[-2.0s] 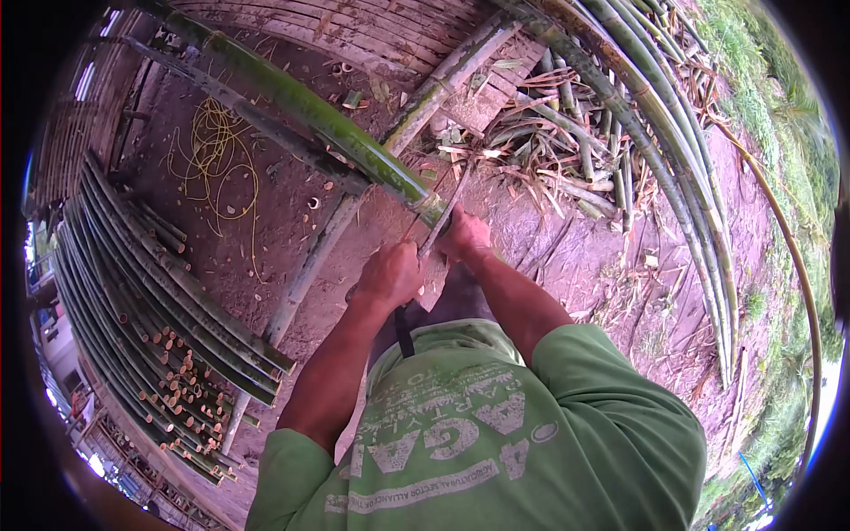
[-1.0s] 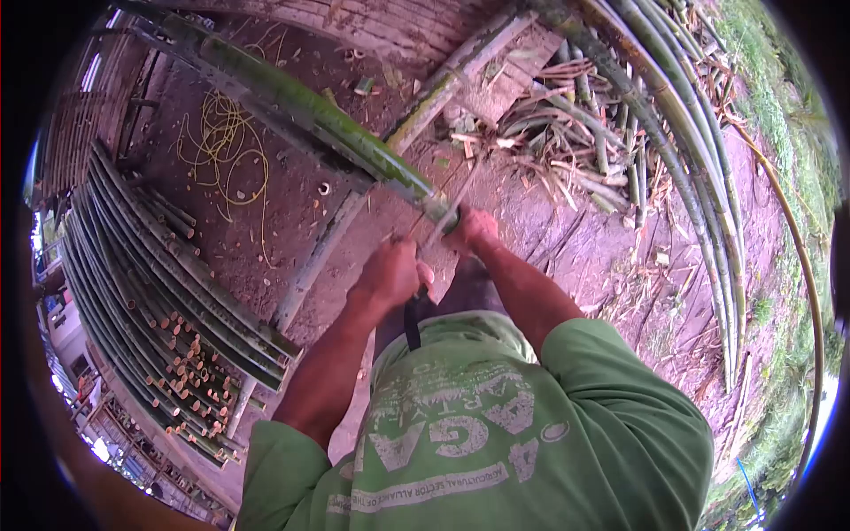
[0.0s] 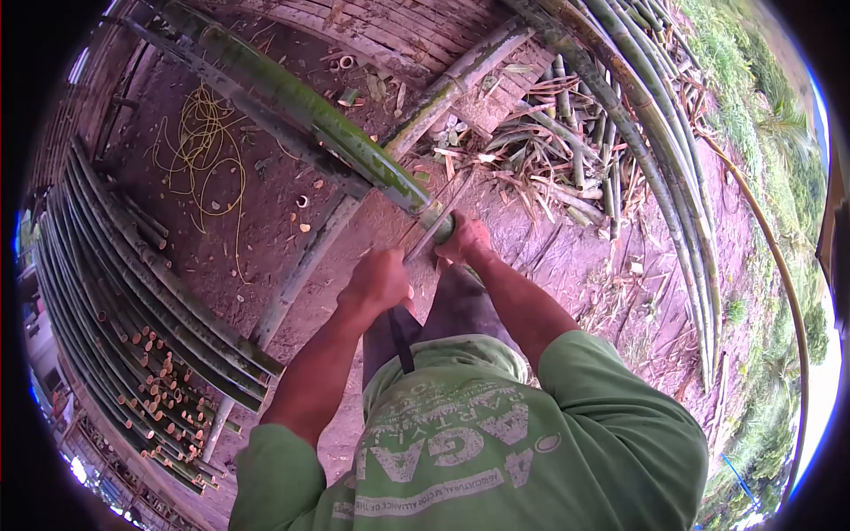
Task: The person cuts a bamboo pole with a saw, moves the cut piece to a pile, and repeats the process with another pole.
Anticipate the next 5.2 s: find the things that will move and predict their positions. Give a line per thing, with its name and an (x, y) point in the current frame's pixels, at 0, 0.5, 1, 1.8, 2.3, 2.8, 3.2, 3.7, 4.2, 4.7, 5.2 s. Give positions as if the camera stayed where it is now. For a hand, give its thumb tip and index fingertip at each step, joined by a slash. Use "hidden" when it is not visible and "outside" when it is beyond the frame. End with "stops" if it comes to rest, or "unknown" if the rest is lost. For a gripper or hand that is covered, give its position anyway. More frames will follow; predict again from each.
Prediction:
hacksaw: (436, 223) (446, 209) (450, 211) (440, 212) (431, 208) (377, 324) (342, 327) (315, 335) (303, 333) (305, 356) (311, 387)
green bamboo pole section: (295, 101) (292, 102) (295, 110) (287, 101) (284, 104) (234, 86) (234, 86) (176, 134) (177, 139) (162, 193) (164, 245)
long green bamboo pole: (444, 228) (444, 229) (444, 231) (458, 204) (446, 218) (481, 188) (435, 169) stops
left hand: (399, 273)/(396, 264) (407, 262)/(403, 252) (409, 265)/(406, 256) (398, 281)/(396, 270) (412, 248)/(408, 241) (355, 377)/(348, 374) (341, 389)/(339, 382) (311, 379)/(311, 375) (302, 384)/(302, 380) (310, 401)/(309, 395) (319, 421)/(321, 414)
right hand: (445, 249)/(452, 222) (445, 249)/(452, 224) (446, 247)/(455, 227) (457, 229)/(469, 207) (450, 241)/(459, 214) (430, 148)/(453, 118) (393, 212)/(396, 151) (323, 297)/(331, 242) (353, 281)/(350, 227) (330, 305)/(319, 258) (268, 360)/(258, 325)

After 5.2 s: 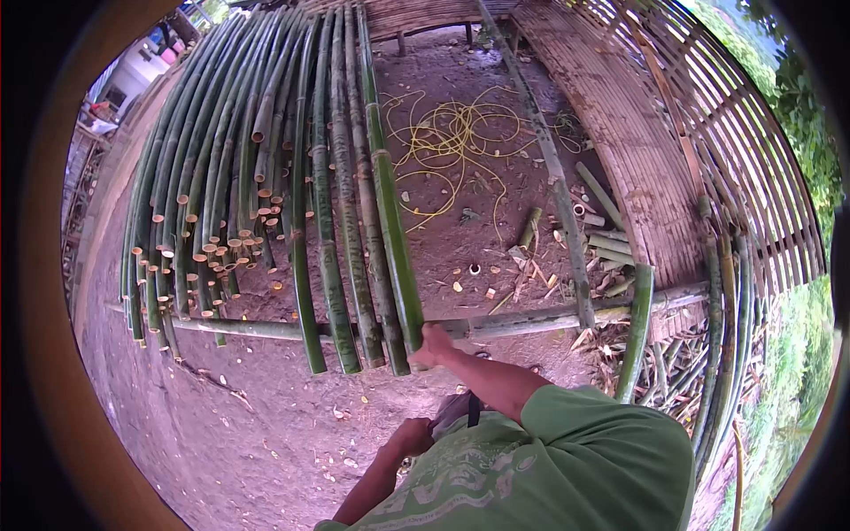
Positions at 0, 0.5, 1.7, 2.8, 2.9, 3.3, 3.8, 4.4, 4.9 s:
hacksaw: (449, 409) hidden (510, 419) (537, 307) (538, 300) (529, 307) (540, 295) (442, 298) (466, 287)
green bamboo pole section: (384, 179) (486, 128) stops
long green bamboo pole: (637, 335) (637, 335) (684, 237) (616, 227) (615, 220) (614, 200) (619, 149) (612, 200) (590, 202)
left hand: (429, 439)/(429, 434) (434, 424)/(431, 420) (495, 470)/(480, 467) (507, 357)/(497, 354) (507, 356)/(497, 354) (499, 368)/(490, 368) (526, 344)/(516, 346) (442, 336)/(435, 338) (465, 322)/(457, 324)
right hand: (412, 356)/(429, 326) (407, 358)/(409, 320) (674, 275)/(704, 254) (632, 356)/(642, 348) (633, 354)/(644, 346) (626, 282)/(636, 279) (621, 147)/(628, 131) (628, 371)/(637, 354) (602, 355)/(613, 341)

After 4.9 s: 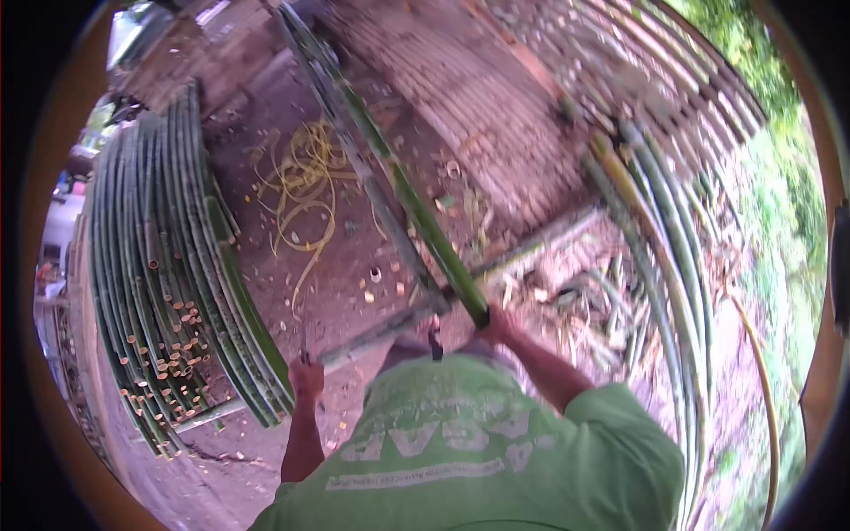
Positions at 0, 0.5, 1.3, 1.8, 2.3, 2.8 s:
hacksaw: (303, 332) (439, 314) (444, 324) (470, 348) (477, 351) (465, 355)
long green bamboo pole: (401, 186) (397, 187) (401, 200) (427, 222) (442, 227) (442, 234)
left hand: (313, 360)/(309, 364) (383, 353)/(372, 351) (388, 363)/(382, 362) (419, 389)/(414, 389) (425, 399)/(418, 399) (416, 400)/(414, 397)
right hand: (478, 334)/(491, 312) (472, 309)/(485, 309) (478, 311)/(486, 325) (493, 352)/(503, 342) (503, 352)/(507, 342) (498, 351)/(500, 345)

